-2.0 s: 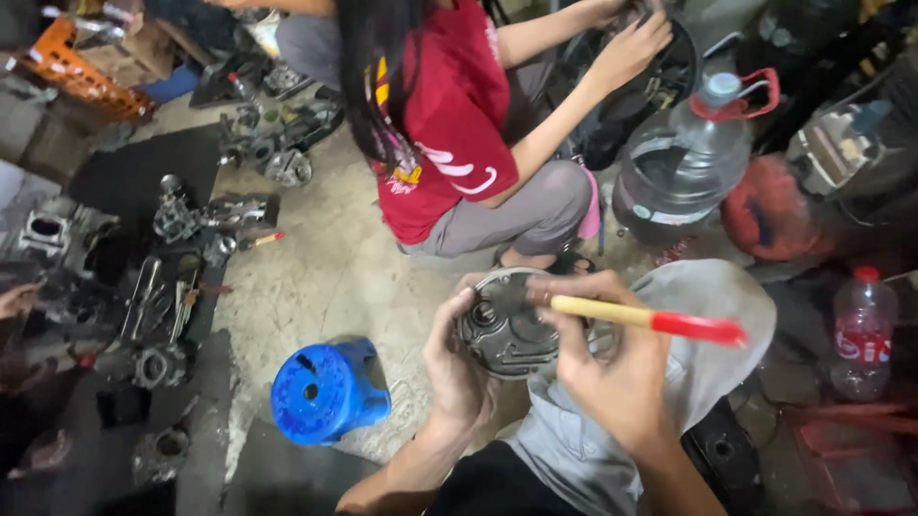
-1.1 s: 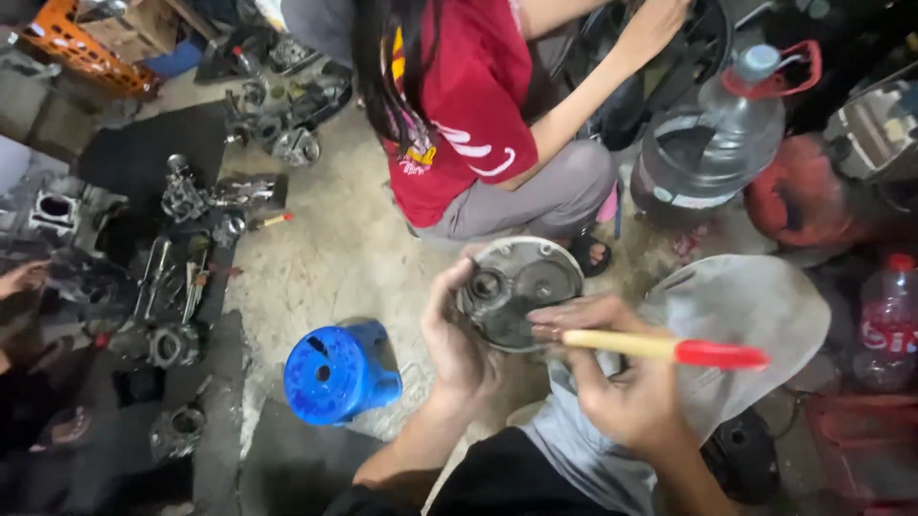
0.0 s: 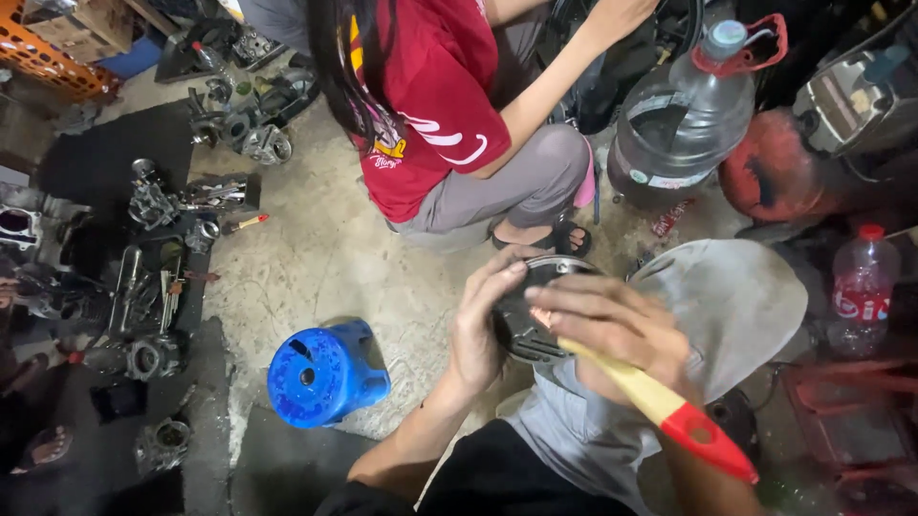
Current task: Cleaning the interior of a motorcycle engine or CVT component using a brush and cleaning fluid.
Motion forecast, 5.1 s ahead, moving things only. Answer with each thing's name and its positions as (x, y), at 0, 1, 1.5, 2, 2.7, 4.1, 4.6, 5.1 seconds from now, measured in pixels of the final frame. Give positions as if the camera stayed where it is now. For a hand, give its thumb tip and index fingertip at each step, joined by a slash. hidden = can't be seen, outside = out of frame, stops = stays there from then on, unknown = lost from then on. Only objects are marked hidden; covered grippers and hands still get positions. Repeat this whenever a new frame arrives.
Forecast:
round metal gear cover: (534, 307) (545, 295) (523, 280) (544, 287) (607, 299) (832, 444) (818, 456) (806, 469)
wooden paintbrush with red tip: (628, 378) (673, 375) (631, 350) (671, 349) (693, 376) outside outside outside
left hand: (529, 261)/(542, 244) (490, 272)/(527, 249) (465, 251)/(490, 239) (488, 261)/(510, 244) (559, 265)/(577, 250) (858, 382)/(858, 391) (854, 391)/(847, 407) (828, 412)/(838, 420)
right hand: (556, 315)/(546, 320) (591, 337)/(608, 331) (558, 314)/(567, 307) (590, 327)/(609, 319) (644, 323)/(655, 314) outside (866, 490)/(857, 502) outside

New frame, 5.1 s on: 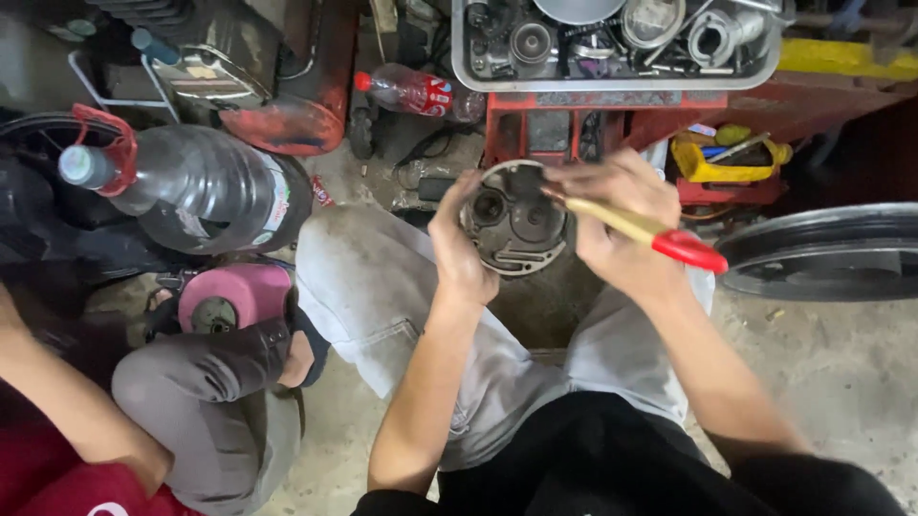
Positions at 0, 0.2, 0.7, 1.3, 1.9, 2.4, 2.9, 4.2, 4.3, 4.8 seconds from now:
round metal gear cover: (514, 218) (503, 217) (507, 211) (511, 205) (505, 202) (508, 206) (508, 214) (395, 234) (391, 235) (389, 222)
wooden paintbrush with red tip: (614, 216) (599, 269) (621, 215) (618, 202) (615, 201) (608, 197) (577, 243) (423, 245) (425, 239) (439, 242)
left hand: (465, 188)/(476, 176) (452, 188)/(460, 175) (453, 176)/(460, 163) (446, 174)/(469, 165) (442, 172)/(462, 160) (454, 172)/(473, 161) (450, 169)/(473, 164) (338, 237)/(351, 213) (334, 240)/(348, 214) (335, 237)/(343, 210)
right hand: (561, 174)/(553, 199) (558, 237)/(564, 248) (579, 169)/(565, 196) (575, 163)/(574, 185) (570, 172)/(572, 187) (544, 178)/(552, 185) (522, 232)/(527, 237) (387, 256)/(382, 250) (396, 252)/(387, 249) (399, 261)/(395, 251)

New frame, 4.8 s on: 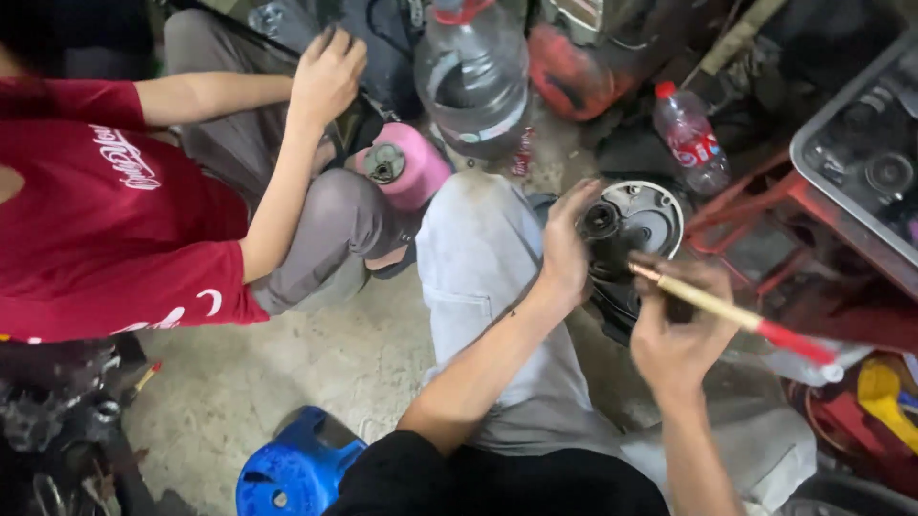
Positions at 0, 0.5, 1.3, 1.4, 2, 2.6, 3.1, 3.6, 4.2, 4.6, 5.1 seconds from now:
round metal gear cover: (631, 232) (632, 244) (636, 243) (632, 241) (608, 206) (642, 221) (712, 266) (725, 284) (716, 293) (724, 290) (726, 296)
wooden paintbrush with red tip: (709, 301) (717, 339) (772, 276) (770, 275) (733, 260) (745, 302) (811, 379) (860, 387) (852, 359) (892, 359) (873, 363)
left hand: (579, 204)/(602, 188) (586, 201)/(588, 187) (592, 194)/(598, 185) (583, 191)/(596, 188) (558, 190)/(568, 170) (593, 184)/(608, 176) (683, 208)/(691, 205) (702, 228)/(709, 224) (696, 234)/(702, 230) (702, 230)/(717, 227) (711, 238)/(719, 234)
right hand: (642, 278)/(664, 273) (644, 284)/(667, 300) (719, 225)/(725, 240) (732, 228)/(731, 241) (675, 222)/(690, 219) (691, 270)/(714, 269) (783, 322)/(789, 329) (788, 337)/(805, 353) (764, 328)/(794, 337) (794, 323)/(826, 336) (783, 328)/(810, 337)

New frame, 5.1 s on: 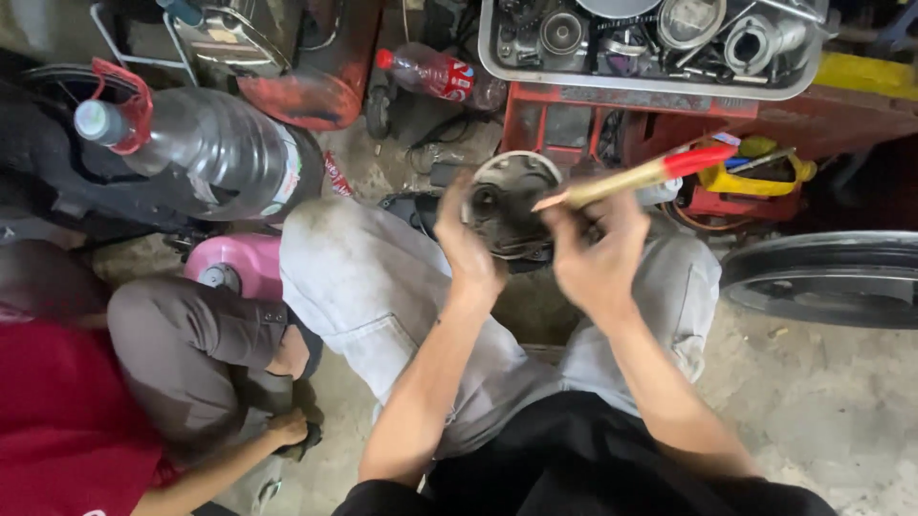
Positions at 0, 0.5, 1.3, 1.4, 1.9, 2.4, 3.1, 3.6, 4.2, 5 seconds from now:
round metal gear cover: (514, 204) (512, 209) (527, 207) (525, 205) (506, 209) (520, 209) (511, 206) (510, 205) (516, 205) (531, 218)
wooden paintbrush with red tip: (611, 185) (583, 199) (629, 166) (630, 172) (603, 254) (629, 221) (593, 267) (632, 271) (682, 271) (587, 273)
left hand: (462, 174)/(475, 162) (466, 174)/(473, 160) (480, 171)/(489, 161) (491, 169)/(502, 160) (452, 184)/(453, 175) (457, 179)/(478, 173) (448, 180)/(468, 174) (446, 179)/(467, 176) (451, 180)/(476, 177) (464, 181)/(494, 181)
right hand: (547, 205)/(563, 199) (531, 215)/(546, 208) (568, 194)/(571, 200) (567, 179)/(565, 185) (575, 227)/(576, 239) (594, 184)/(587, 200) (544, 249)/(561, 253) (582, 254)/(590, 264) (594, 239)/(620, 246) (529, 254)/(539, 258)

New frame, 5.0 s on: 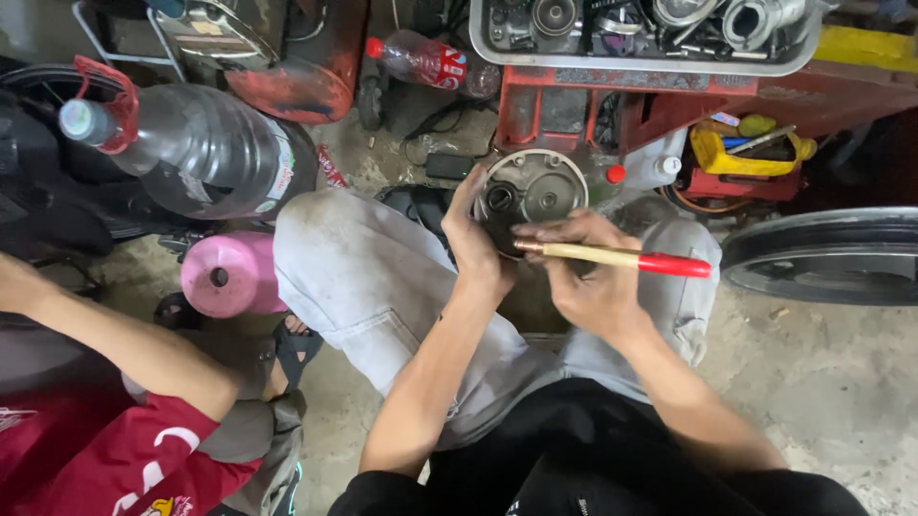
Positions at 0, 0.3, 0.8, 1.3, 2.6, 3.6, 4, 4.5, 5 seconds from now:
round metal gear cover: (531, 201) (526, 205) (536, 200) (518, 199) (521, 192) (535, 199) (547, 202) (570, 191) (653, 227)
wooden paintbrush with red tip: (588, 254) (609, 221) (603, 221) (633, 245) (656, 181) (664, 200) (684, 213) (824, 205) (912, 225)
left hand: (462, 164)/(493, 164) (475, 163)/(503, 158) (492, 171)/(499, 153) (459, 163)/(480, 163) (461, 166)/(484, 164) (480, 163)/(504, 167) (505, 166)/(511, 160) (555, 150)/(520, 149) (633, 193)/(624, 205)
right hand: (529, 236)/(539, 240) (563, 165)/(552, 182) (555, 185)/(562, 195) (572, 240)/(580, 242) (577, 195)/(602, 185) (589, 205)/(606, 193) (623, 197)/(630, 201) (766, 205)/(754, 199) (794, 222)/(814, 208)

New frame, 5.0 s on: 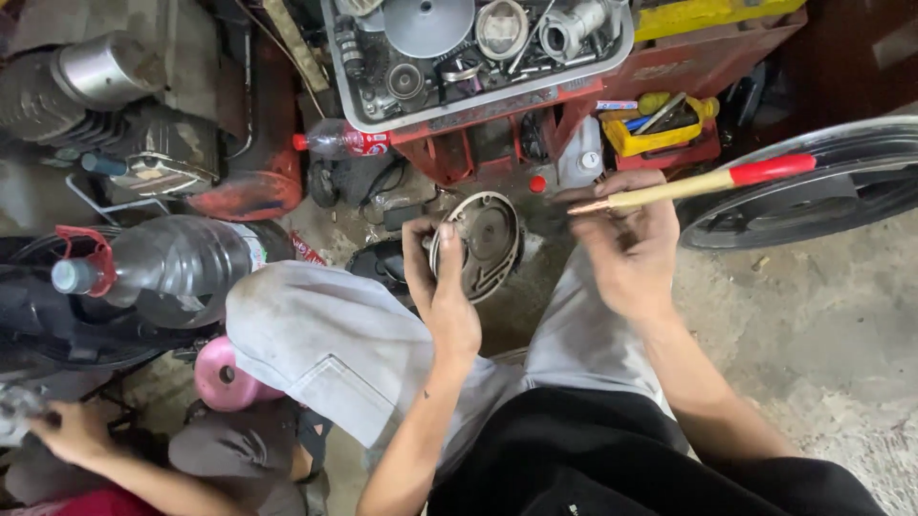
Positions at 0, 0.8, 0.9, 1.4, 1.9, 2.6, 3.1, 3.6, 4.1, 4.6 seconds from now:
round metal gear cover: (478, 247) (489, 253) (490, 257) (468, 269) (472, 276) (463, 276) (462, 259) (470, 257) (477, 178) (453, 124)
wooden paintbrush with red tip: (666, 191) (596, 320) (587, 314) (575, 317) (525, 292) (545, 311) (513, 340) (518, 325) (550, 250) (500, 125)
left hand: (445, 225)/(452, 235) (439, 247)/(445, 245) (455, 259)/(460, 245) (426, 266)/(429, 259) (430, 255)/(442, 266) (418, 257)/(435, 253) (407, 251)/(423, 242) (411, 241)/(418, 226) (407, 143)/(437, 135) (402, 69)/(432, 67)
right hand: (577, 213)/(599, 195) (529, 276)/(529, 291) (521, 278)/(521, 281) (522, 276)/(521, 290) (478, 250)/(469, 252) (483, 279)/(489, 288) (472, 307)/(467, 320) (471, 290)/(461, 305) (482, 203)/(480, 224) (469, 105)/(452, 108)

